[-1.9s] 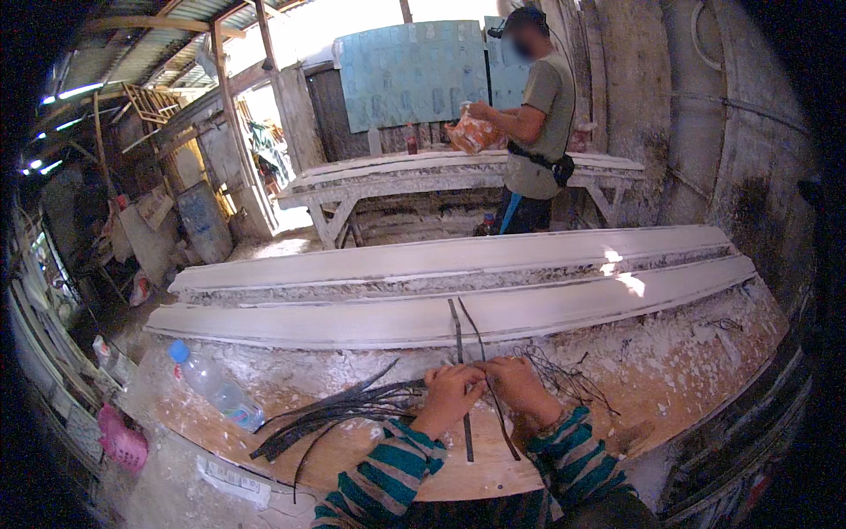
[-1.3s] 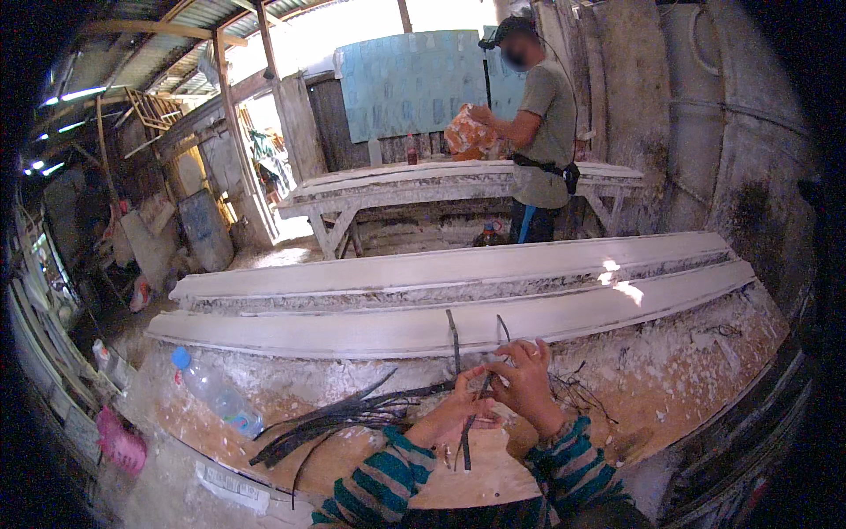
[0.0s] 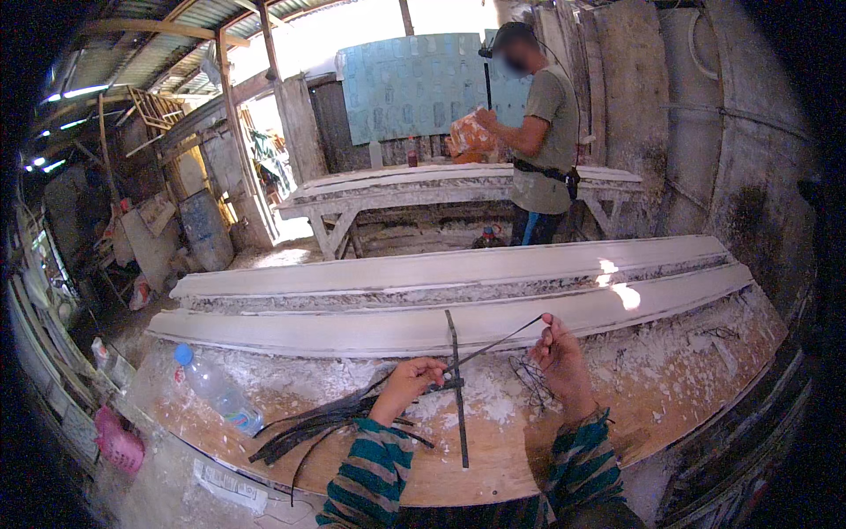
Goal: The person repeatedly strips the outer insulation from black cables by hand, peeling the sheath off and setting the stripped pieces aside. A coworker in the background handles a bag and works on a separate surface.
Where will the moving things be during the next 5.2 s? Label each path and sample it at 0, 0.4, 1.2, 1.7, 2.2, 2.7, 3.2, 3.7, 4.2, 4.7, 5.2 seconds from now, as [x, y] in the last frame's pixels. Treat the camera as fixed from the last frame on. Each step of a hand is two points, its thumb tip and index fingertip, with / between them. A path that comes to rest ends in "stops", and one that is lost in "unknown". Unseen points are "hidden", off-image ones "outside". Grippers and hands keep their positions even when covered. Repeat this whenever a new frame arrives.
thin black cable strip: [489, 348] [497, 346] [475, 337] [467, 339] [464, 354] [452, 361] [449, 357] [442, 352] [466, 352] [495, 353] [474, 380]
left hand: [439, 374]/[445, 367] [444, 378]/[445, 370] [467, 378]/[469, 378] [469, 380]/[472, 380] [468, 379]/[472, 381] [454, 368]/[460, 374] [457, 370]/[461, 376] [462, 374]/[456, 376] [463, 379]/[464, 377] [464, 379]/[465, 376] [469, 388]/[471, 376]
right hand: [559, 324]/[545, 318] [569, 324]/[560, 305] [485, 375]/[486, 374] [476, 382]/[480, 382] [476, 381]/[481, 381] [475, 388]/[470, 379] [469, 392]/[469, 383] [479, 372]/[471, 379] [478, 386]/[475, 381] [479, 388]/[474, 380] [478, 380]/[476, 379]

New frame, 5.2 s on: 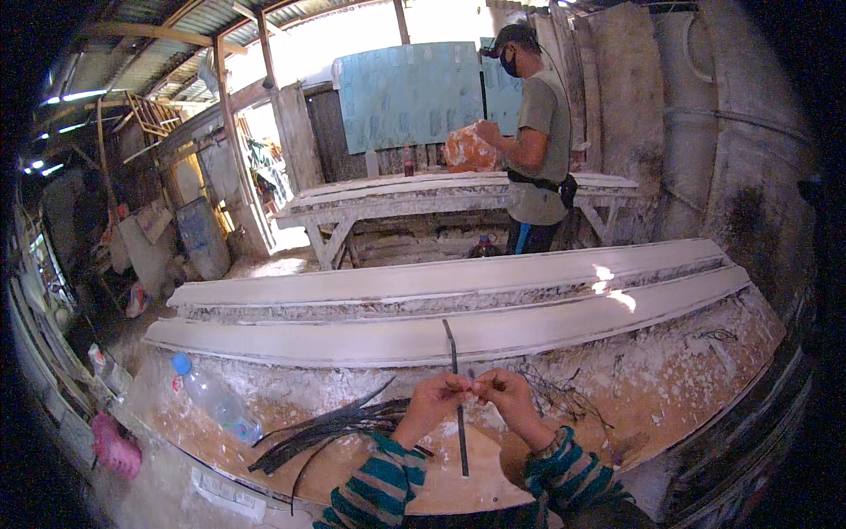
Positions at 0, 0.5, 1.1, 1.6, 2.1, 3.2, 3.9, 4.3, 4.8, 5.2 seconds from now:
thin black cable strip: [472, 389] [487, 405] [467, 385] [467, 387] [467, 388] [480, 408] [479, 413] stops
left hand: [467, 396]/[469, 385] [473, 398]/[469, 386] [468, 393]/[459, 370] [465, 393]/[465, 379] [466, 391]/[451, 362] [464, 388]/[463, 382] [461, 392]/[458, 391] [453, 391]/[448, 389] [446, 380]/[443, 373] [456, 382]/[456, 381]
right hand: [477, 389]/[475, 388] [479, 387]/[476, 385] [473, 390]/[472, 384] [476, 392]/[476, 387] [469, 394]/[472, 392] [469, 390]/[466, 389] [469, 390]/[463, 384] [465, 396]/[458, 391] [464, 395]/[467, 380] [464, 397]/[467, 377]

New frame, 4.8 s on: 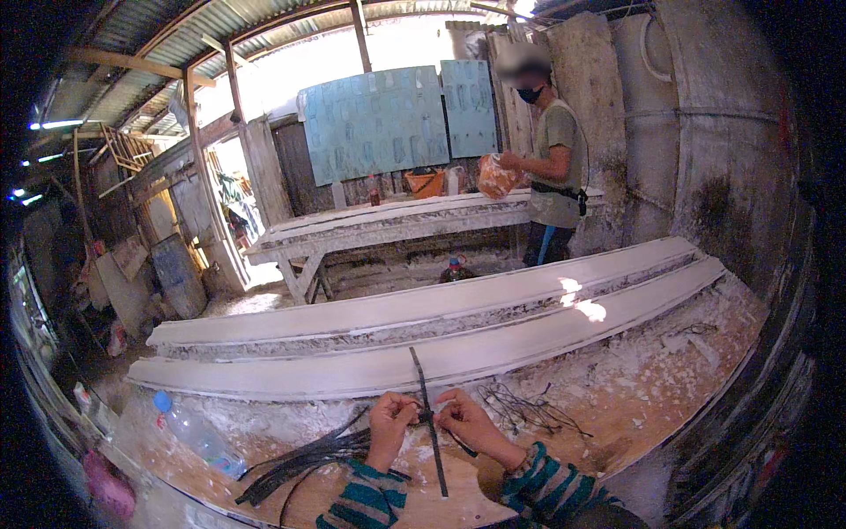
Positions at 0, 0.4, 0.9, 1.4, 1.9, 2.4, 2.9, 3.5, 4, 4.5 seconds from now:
thin black cable strip: [452, 435] [449, 435] [434, 414] [444, 403] [449, 399] [436, 402] [450, 411] [419, 407] [421, 422] [468, 413]
left hand: [416, 405]/[413, 400] [427, 407]/[428, 406] [428, 407]/[429, 409] [444, 417]/[436, 393] [437, 414]/[430, 411] [420, 404]/[414, 408] [450, 427]/[441, 429] [398, 396]/[394, 400] [407, 402]/[409, 402] [459, 444]/[453, 439]
right hand: [436, 418]/[438, 404] [436, 420]/[437, 401] [440, 420]/[440, 401] [445, 412]/[450, 411] [459, 395]/[460, 392] [467, 397]/[458, 391] [452, 409]/[458, 387] [445, 418]/[448, 412] [435, 442]/[432, 438] [473, 391]/[471, 385]

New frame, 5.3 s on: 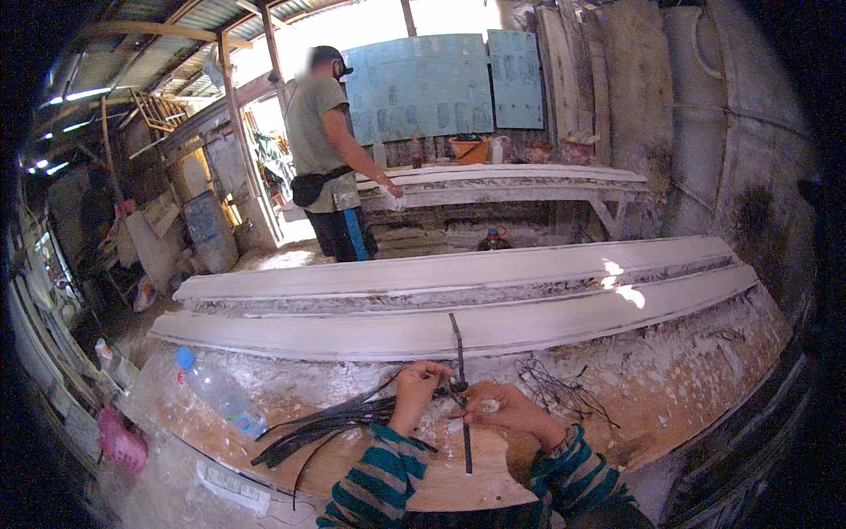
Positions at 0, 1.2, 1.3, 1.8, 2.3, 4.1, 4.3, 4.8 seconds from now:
thin black cable strip: [457, 398] [455, 400] [465, 393] [486, 373] [446, 395] [471, 373] [491, 380] [474, 371]
left hand: [447, 370]/[448, 371] [445, 374]/[445, 374] [455, 382]/[452, 381] [466, 388]/[457, 388] [440, 369]/[437, 369] [457, 380]/[456, 377] [481, 398]/[480, 394] [453, 373]/[446, 373]
right hand: [468, 419]/[466, 413] [466, 421]/[460, 416] [471, 405]/[471, 402] [510, 364]/[511, 357] [459, 430]/[455, 423] [481, 388]/[488, 387] [500, 371]/[505, 371] [498, 372]/[502, 367]

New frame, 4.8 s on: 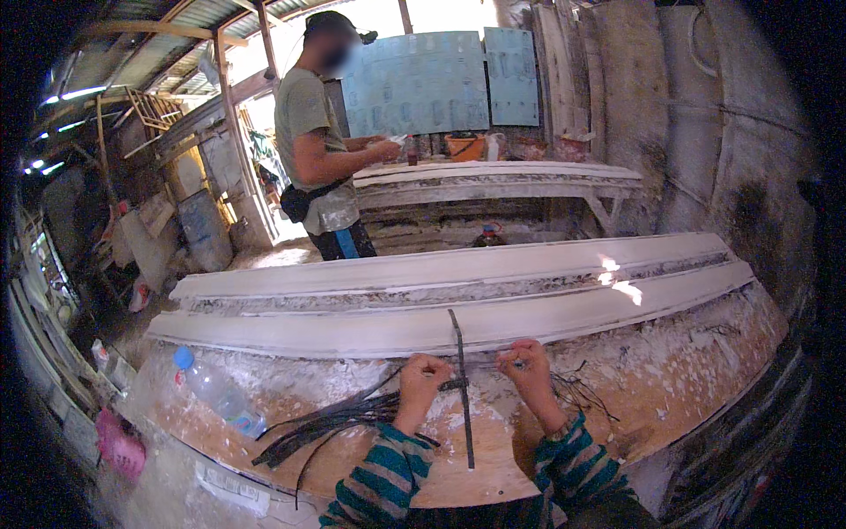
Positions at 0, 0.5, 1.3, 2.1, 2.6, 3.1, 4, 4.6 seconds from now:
thin black cable strip: [473, 366] [453, 384] [483, 369] [466, 378] [506, 387] [482, 363] [444, 388] [570, 316]
left hand: [453, 369]/[445, 369] [446, 364]/[443, 363] [470, 381]/[464, 384] [456, 372]/[453, 371] [510, 418]/[502, 415] [460, 374]/[461, 373] [424, 352]/[425, 358] [467, 385]/[466, 372]
right hand: [497, 367]/[501, 363] [464, 409]/[465, 406] [502, 363]/[508, 358] [480, 391]/[483, 385] [504, 359]/[505, 356] [504, 361]/[508, 357] [466, 404]/[475, 404] [608, 326]/[599, 337]

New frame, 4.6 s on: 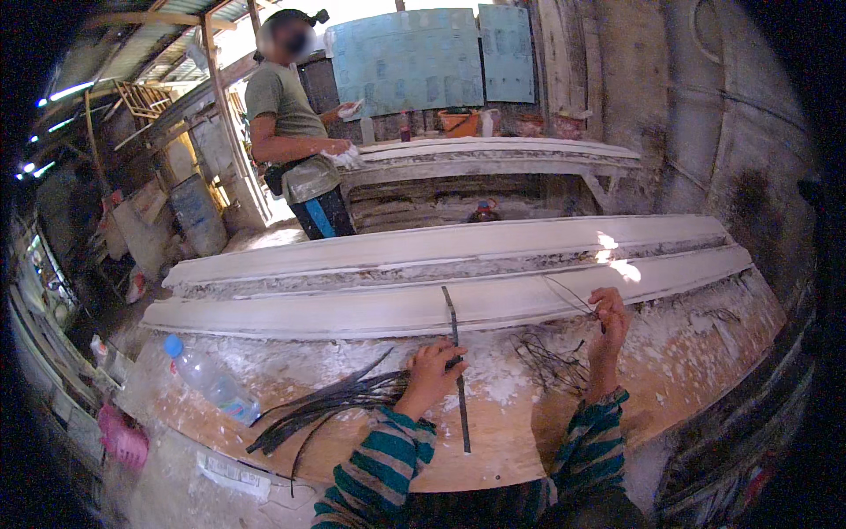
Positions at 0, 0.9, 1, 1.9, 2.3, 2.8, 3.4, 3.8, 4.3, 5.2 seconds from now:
thin black cable strip: [459, 370] [464, 392] [464, 369] [492, 330] [507, 322] [506, 298] [483, 322] [488, 318] [467, 309] [476, 339]
left hand: [463, 365]/[461, 352] [481, 375]/[478, 370] [479, 373]/[476, 365] [448, 350]/[451, 344] [445, 350]/[447, 343] [448, 355]/[447, 354] [461, 362]/[456, 357] [450, 358]/[441, 353] [393, 325]/[390, 318] [456, 347]/[481, 359]
right hand: [608, 306]/[599, 317] [499, 362]/[488, 347] [495, 365]/[497, 356] [571, 300]/[564, 313] [592, 293]/[582, 288] [556, 307]/[552, 298] [480, 356]/[480, 356] [515, 331]/[516, 332] [565, 312]/[563, 313] [501, 368]/[501, 364]

